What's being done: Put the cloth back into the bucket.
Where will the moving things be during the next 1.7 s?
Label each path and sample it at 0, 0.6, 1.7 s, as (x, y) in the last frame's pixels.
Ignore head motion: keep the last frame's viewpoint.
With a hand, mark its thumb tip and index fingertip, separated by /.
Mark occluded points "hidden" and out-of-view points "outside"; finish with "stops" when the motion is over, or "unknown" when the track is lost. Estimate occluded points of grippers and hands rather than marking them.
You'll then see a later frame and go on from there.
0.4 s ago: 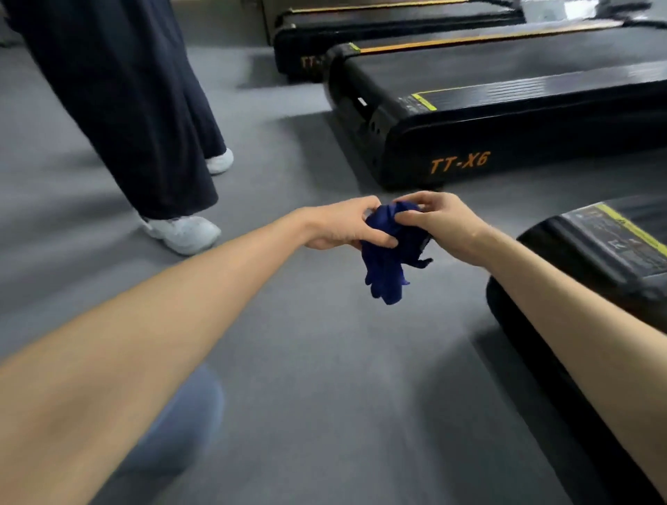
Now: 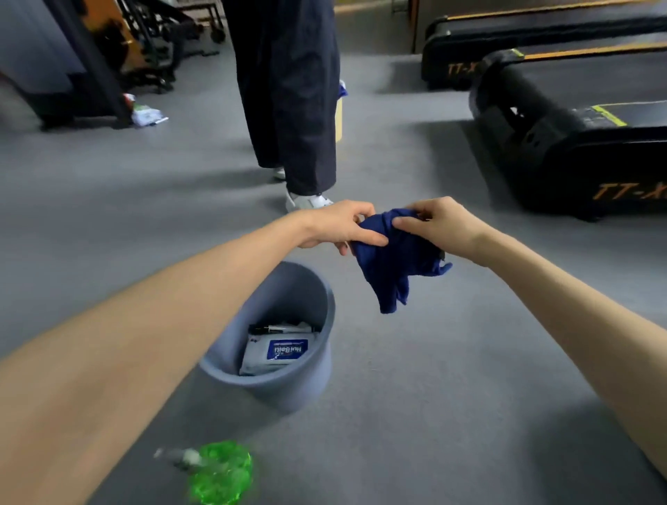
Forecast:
dark blue cloth: (396, 255) (334, 238) (255, 372)
left hand: (388, 240)/(375, 232) (323, 226)/(308, 213) (225, 361)/(231, 333)
right hand: (394, 218)/(398, 227) (349, 215)/(336, 203) (283, 342)/(300, 322)

